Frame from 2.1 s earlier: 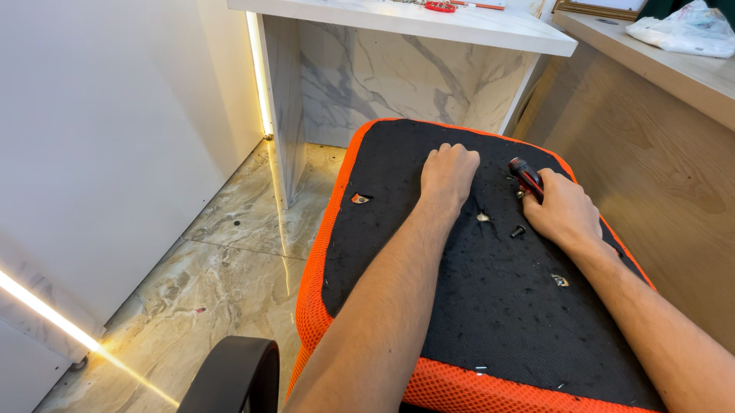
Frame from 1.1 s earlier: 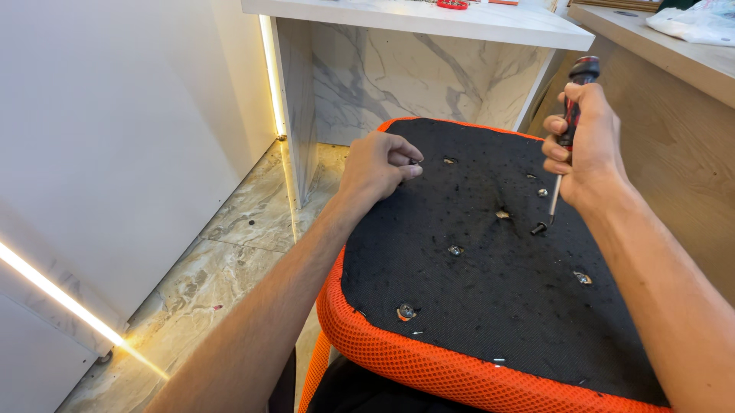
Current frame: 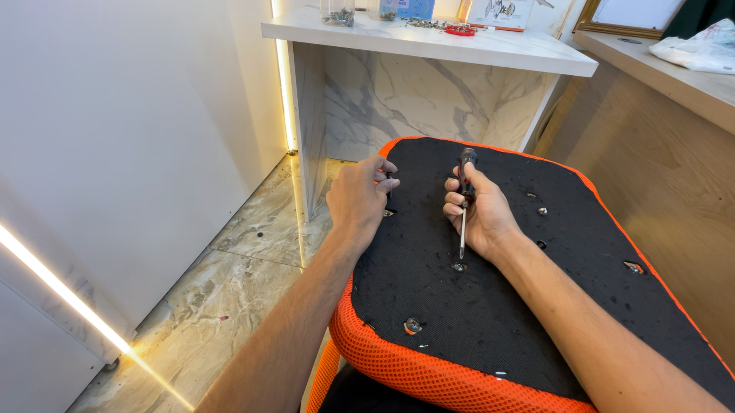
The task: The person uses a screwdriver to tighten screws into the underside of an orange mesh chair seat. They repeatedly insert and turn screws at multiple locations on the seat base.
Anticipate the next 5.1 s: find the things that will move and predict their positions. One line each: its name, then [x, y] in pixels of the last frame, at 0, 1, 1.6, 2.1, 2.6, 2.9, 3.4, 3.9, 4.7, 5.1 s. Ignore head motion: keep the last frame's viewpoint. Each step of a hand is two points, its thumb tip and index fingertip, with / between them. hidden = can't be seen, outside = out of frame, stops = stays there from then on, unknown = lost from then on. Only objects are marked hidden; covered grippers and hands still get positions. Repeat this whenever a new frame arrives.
red and black screwdriver: [466, 187] [467, 188] [463, 190] [465, 190] [482, 183] [482, 180] [469, 154] [442, 77] [432, 123] [432, 118]
small black screw: [388, 177] [385, 202] [398, 196] stops
left hand: [395, 181]/[392, 172] [395, 196]/[395, 190] [396, 199]/[395, 192] [398, 201]/[396, 196] [402, 198]/[400, 190] [405, 197]/[401, 187] [403, 199]/[402, 187] [409, 203]/[409, 193] [408, 199]/[408, 190] [404, 197]/[409, 191]
right hand: [468, 162]/[459, 173] [470, 162]/[460, 176] [467, 163]/[457, 176] [474, 162]/[453, 178] [487, 170]/[480, 165] [488, 161]/[490, 159] [462, 159]/[501, 98] [426, 86]/[466, 12] [420, 130]/[450, 70] [425, 119]/[443, 52]

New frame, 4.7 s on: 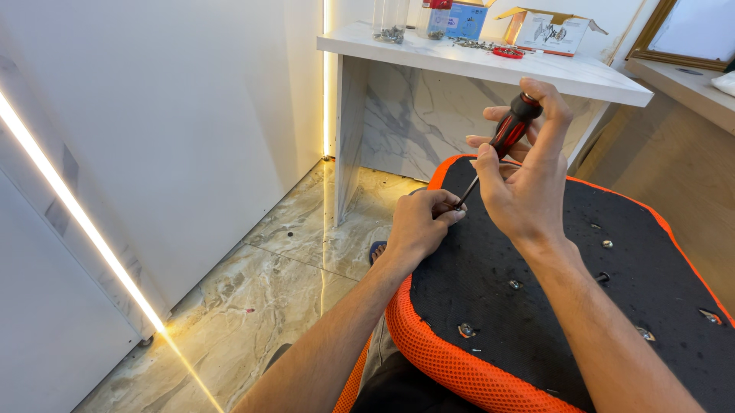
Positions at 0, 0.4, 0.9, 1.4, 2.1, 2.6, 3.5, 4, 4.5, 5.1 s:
red and black screwdriver: [502, 140] [500, 136] [493, 125] [497, 127] [495, 124] [499, 120] [481, 121] [482, 119] [486, 120] [505, 133]
right hand: [487, 146]/[529, 91] [491, 135]/[521, 74] [477, 131]/[508, 68] [479, 138]/[513, 70] [479, 129]/[508, 58] [482, 127]/[513, 58] [462, 126]/[486, 60] [468, 128]/[490, 56] [471, 134]/[494, 62] [517, 134]/[473, 134]

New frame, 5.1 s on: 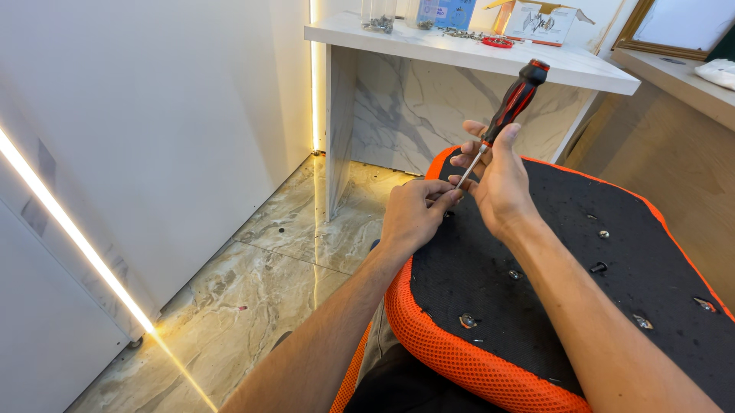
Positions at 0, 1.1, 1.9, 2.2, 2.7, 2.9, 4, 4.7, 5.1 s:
red and black screwdriver: [500, 123] [491, 121] [488, 123] [477, 127] [491, 125] [496, 125] [485, 127] [499, 129] [509, 133]
left hand: [458, 191]/[457, 189] [462, 195]/[457, 189] [464, 196]/[457, 194] [462, 193]/[456, 198] [463, 192]/[453, 191] [461, 194]/[453, 193] [461, 193]/[454, 206] stops
right hand: [512, 123]/[467, 124] [496, 135]/[468, 123] [499, 136]/[473, 126] [502, 140]/[471, 137] [477, 142]/[479, 133] [494, 143]/[472, 129] [488, 140]/[460, 137] [502, 139]/[475, 129] [502, 139]/[475, 136]

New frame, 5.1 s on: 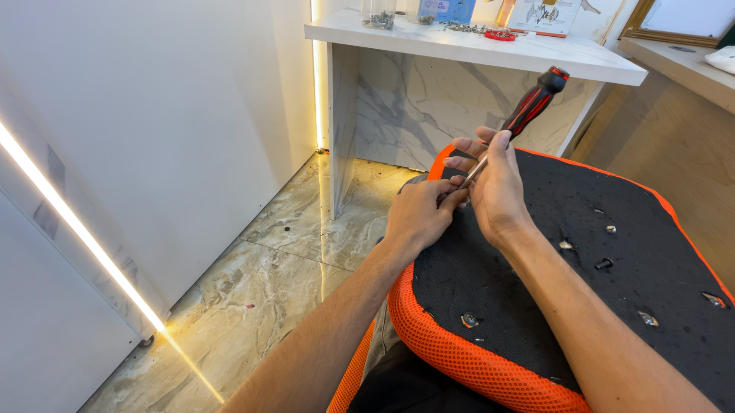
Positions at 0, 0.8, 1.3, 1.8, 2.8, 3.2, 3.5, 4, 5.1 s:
red and black screwdriver: [513, 126] [498, 118] [485, 117] [492, 120] [495, 121] [506, 120] [502, 118] [502, 112] [487, 109]
right hand: [507, 132]/[479, 130] [492, 128]/[476, 123] [485, 128]/[469, 122] [484, 131]/[473, 127] [517, 120]/[476, 120] [520, 122]/[487, 120] [506, 116]/[481, 122] [513, 113]/[483, 121] [504, 113]/[476, 115]

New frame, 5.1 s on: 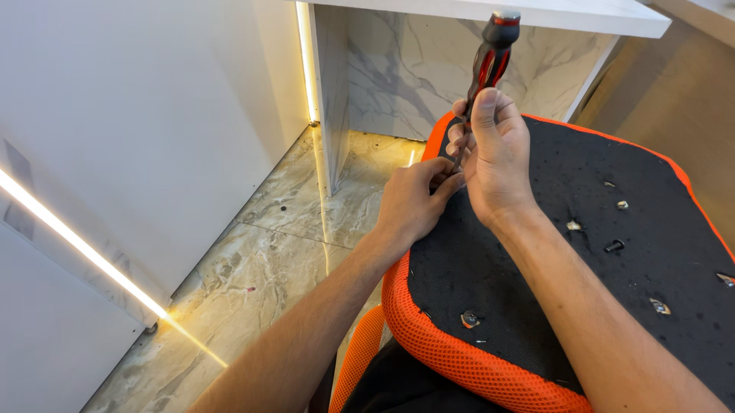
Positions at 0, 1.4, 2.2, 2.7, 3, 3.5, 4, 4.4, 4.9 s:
red and black screwdriver: [480, 87] [493, 108] [501, 105] [511, 109] [496, 103] [499, 106] [498, 106] [486, 104] [489, 109]
left hand: [462, 177]/[457, 173] [455, 189]/[451, 181] [472, 212]/[435, 175] [471, 222]/[420, 180] [471, 220]/[429, 181] [471, 219]/[434, 183] [472, 219]/[435, 182] [471, 219]/[434, 182] [470, 221]/[431, 174]
right hand: [498, 91]/[469, 95] [523, 97]/[474, 96] [512, 93]/[484, 87] [524, 96]/[493, 91] [503, 97]/[482, 95] [496, 95]/[483, 102] [497, 99]/[478, 99] stops

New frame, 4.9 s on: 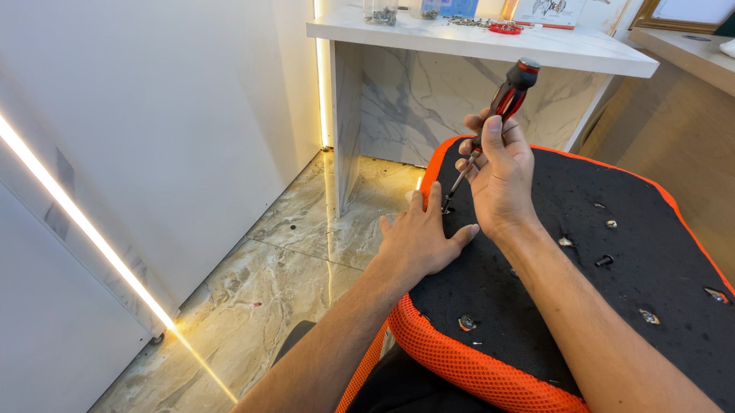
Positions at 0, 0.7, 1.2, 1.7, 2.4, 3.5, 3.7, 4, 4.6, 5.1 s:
red and black screwdriver: [491, 124] [500, 125] [499, 126] [511, 126] [498, 122] [503, 121] [509, 125] [504, 121] [510, 124] [515, 122]
left hand: [474, 232]/[436, 185] [466, 229]/[442, 189] [467, 230]/[442, 192] [468, 229]/[438, 197] [471, 227]/[438, 194] [470, 226]/[419, 190] stops
right hand: [499, 117]/[481, 115] [523, 116]/[482, 109] [512, 120]/[480, 109] [538, 118]/[491, 110] [509, 116]/[484, 102] [505, 123]/[491, 115] [511, 118]/[481, 118] [500, 122]/[479, 124] [495, 128]/[477, 131] [506, 127]/[478, 126]

